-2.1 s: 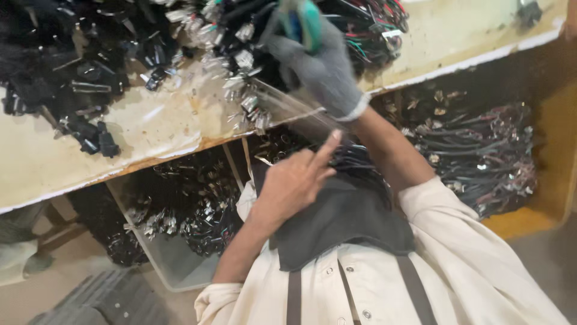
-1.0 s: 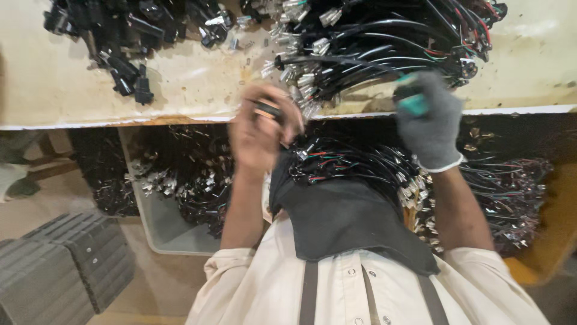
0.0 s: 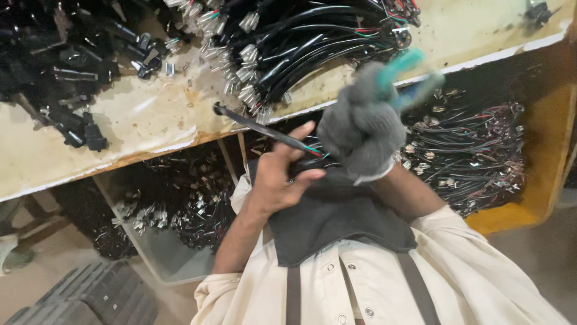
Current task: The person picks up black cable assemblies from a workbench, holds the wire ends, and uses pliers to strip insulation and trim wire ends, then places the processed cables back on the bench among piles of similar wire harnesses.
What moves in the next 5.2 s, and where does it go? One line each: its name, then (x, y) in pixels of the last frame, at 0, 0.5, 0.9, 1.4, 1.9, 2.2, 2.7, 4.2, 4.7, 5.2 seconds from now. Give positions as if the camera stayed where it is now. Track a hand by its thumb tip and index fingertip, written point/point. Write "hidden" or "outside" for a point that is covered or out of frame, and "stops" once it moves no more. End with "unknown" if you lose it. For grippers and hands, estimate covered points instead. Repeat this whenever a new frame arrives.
teal-handled pliers: (404, 81) (376, 104) (324, 93) (330, 188) (435, 128) (389, 69) (341, 97) (444, 132) (361, 77) (379, 75)
black cable assembly: hidden hidden (285, 47) (284, 83) (237, 124) (301, 114) hidden hidden hidden hidden
black cable assembly: hidden hidden hidden hidden hidden hidden (337, 14) (245, 128) hidden hidden
black switch housing: hidden hidden (102, 53) (300, 152) (289, 160) hidden hidden hidden hidden hidden
black switch housing: hidden hidden hidden hidden hidden hidden (137, 38) (297, 162) hidden hidden
left hand: (323, 177)/(306, 139) (220, 122)/(220, 118) (122, 50)/(93, 38) (298, 153)/(307, 137) (307, 166)/(303, 146) (304, 165)/(303, 127) (143, 31)/(105, 18) (314, 165)/(310, 139) (202, 85)/(192, 76) (137, 9)/outside
right hand: (367, 105)/(348, 94) (363, 63)/(361, 60) (346, 98)/(342, 77) (324, 192)/(322, 166) (377, 119)/(372, 133) (353, 62)/(357, 60) (348, 87)/(348, 64) (370, 131)/(357, 119) (369, 80)/(375, 63) (378, 79)/(398, 62)

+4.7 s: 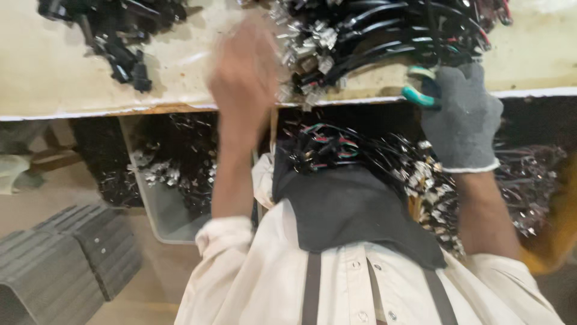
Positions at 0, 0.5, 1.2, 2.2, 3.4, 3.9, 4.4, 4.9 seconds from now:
teal-handled pliers: (420, 87) (440, 89) (471, 91) (524, 149) (472, 114) (548, 134) (375, 162) (417, 198)
black cable assembly: (434, 27) (425, 33) (411, 41) (350, 74) (342, 75) (350, 73) (349, 75) (358, 96)
black switch housing: hidden hidden (356, 141) (351, 156) (333, 152) (355, 147) (344, 147) (357, 164)
left hand: (269, 56)/(263, 46) outside (358, 141)/(368, 127) (360, 167)/(363, 144) (328, 150)/(339, 139) (343, 145)/(369, 134) (346, 148)/(358, 132) (350, 158)/(367, 150)
right hand: (427, 91)/(440, 76) (437, 92)/(463, 81) (436, 96)/(440, 89) (453, 127)/(437, 145) (401, 117)/(389, 121) (460, 124)/(443, 117) (391, 142)/(385, 130) (376, 182)/(384, 178)

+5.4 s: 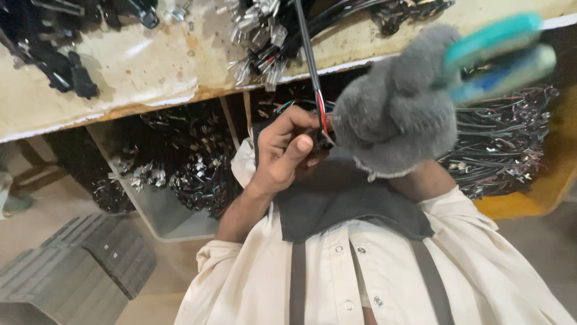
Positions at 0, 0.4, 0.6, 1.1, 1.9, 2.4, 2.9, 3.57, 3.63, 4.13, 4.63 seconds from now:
teal-handled pliers: (487, 63) (443, 21) outside (378, 63) (405, 17) (363, 124) (376, 116) (421, 43) (410, 36) (450, 8) (398, 59)
black cable assembly: (309, 54) (337, 75) hidden hidden hidden hidden hidden hidden hidden hidden hidden
black cable assembly: hidden hidden hidden outside (348, 0) (257, 76) (254, 74) hidden hidden hidden hidden
black cable assembly: hidden hidden hidden hidden hidden hidden hidden outside outside (366, 34) (341, 53)
black switch housing: (316, 140) (360, 166) hidden hidden hidden hidden hidden hidden hidden hidden hidden
black switch housing: hidden hidden hidden hidden (298, 105) (311, 115) (317, 117) hidden hidden hidden hidden
left hand: (304, 139)/(320, 129) (359, 169)/(367, 128) (297, 139)/(324, 105) outside/(126, 7) (298, 119)/(309, 91) (328, 123)/(326, 97) (329, 126)/(329, 100) (276, 104)/(280, 77) (236, 57)/(227, 45) unknown

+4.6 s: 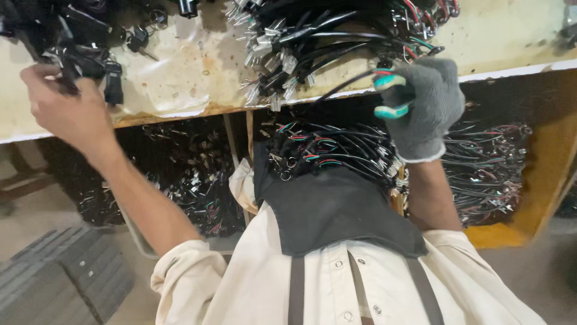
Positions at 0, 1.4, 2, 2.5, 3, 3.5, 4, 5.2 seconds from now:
teal-handled pliers: (391, 97) (384, 113) (500, 169) (433, 82) (352, 98) (392, 62) (342, 182) (398, 45)
black cable assembly: (341, 88) (305, 106) (285, 138) hidden hidden hidden hidden hidden
black cable assembly: hidden hidden hidden hidden (310, 36) (332, 34) (282, 98) hidden
black switch housing: (67, 81) (305, 151) (310, 167) hidden hidden hidden hidden hidden
black switch housing: (113, 86) (113, 86) (113, 86) (113, 86) (116, 79) (308, 142) (312, 144) hidden
left hand: (79, 84)/(56, 74) (303, 159)/(321, 143) (316, 167)/(321, 148) (298, 168)/(320, 135) (124, 80)/(98, 74) (319, 156)/(319, 129) (320, 153)/(324, 133) (278, 109)/(274, 88)
right hand: (380, 77)/(395, 67) (342, 128)/(350, 105) (380, 147)/(379, 143) (406, 62)/(419, 43) (350, 93)/(360, 76) (366, 85)/(379, 76) (337, 154)/(336, 151) (389, 52)/(394, 36)

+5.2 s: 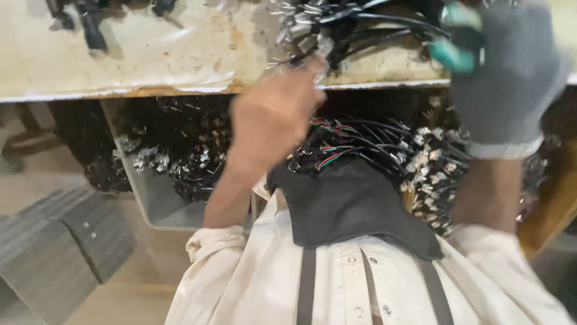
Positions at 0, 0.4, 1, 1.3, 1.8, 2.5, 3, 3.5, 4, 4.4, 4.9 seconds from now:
teal-handled pliers: (457, 38) (382, 86) (362, 160) (544, 129) (435, 16) (439, 56) (431, 138) (550, 133) (419, 26) (407, 60) (398, 85)
black cable assembly: hidden (350, 28) (308, 76) (301, 68) hidden hidden hidden hidden hidden hidden hidden
black cable assembly: hidden hidden hidden hidden hidden (397, 9) (342, 54) (322, 64) (307, 85) hidden hidden
black switch housing: hidden hidden hidden hidden hidden (293, 84) (342, 130) (333, 139) (320, 174) hidden hidden
right hand: (444, 44)/(454, 27) (398, 89)/(408, 81) (354, 144)/(358, 120) (399, 130)/(396, 118) (442, 39)/(451, 25) (402, 71)/(410, 41) (394, 117)/(396, 108) (410, 121)/(412, 122) (372, 38)/(373, 40) unknown

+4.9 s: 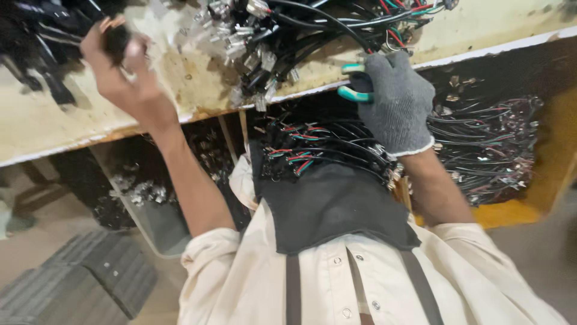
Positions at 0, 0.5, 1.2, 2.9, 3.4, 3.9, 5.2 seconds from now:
teal-handled pliers: (356, 82) (392, 134) (350, 180) (351, 99) (322, 87) (369, 79) (342, 77)
black cable assembly: (325, 15) (312, 63) (248, 85) hidden hidden hidden hidden
black cable assembly: hidden hidden hidden (271, 49) (266, 37) (295, 34) (296, 41)
black switch housing: (116, 42) (302, 136) (304, 150) hidden hidden hidden hidden
black switch housing: hidden hidden hidden hidden (174, 78) (259, 160) (272, 107)
left hand: (141, 39)/(119, 18) (299, 144)/(313, 123) (303, 142)/(318, 134) (152, 14)/(148, 6) (137, 89)/(167, 59) (267, 164)/(267, 139) (283, 113)/(275, 84)
right hand: (365, 85)/(376, 71) (339, 109)/(350, 115) (333, 157)/(329, 141) (345, 102)/(336, 76) (330, 91)/(311, 64) (346, 61)/(348, 48) (354, 82)/(352, 63)

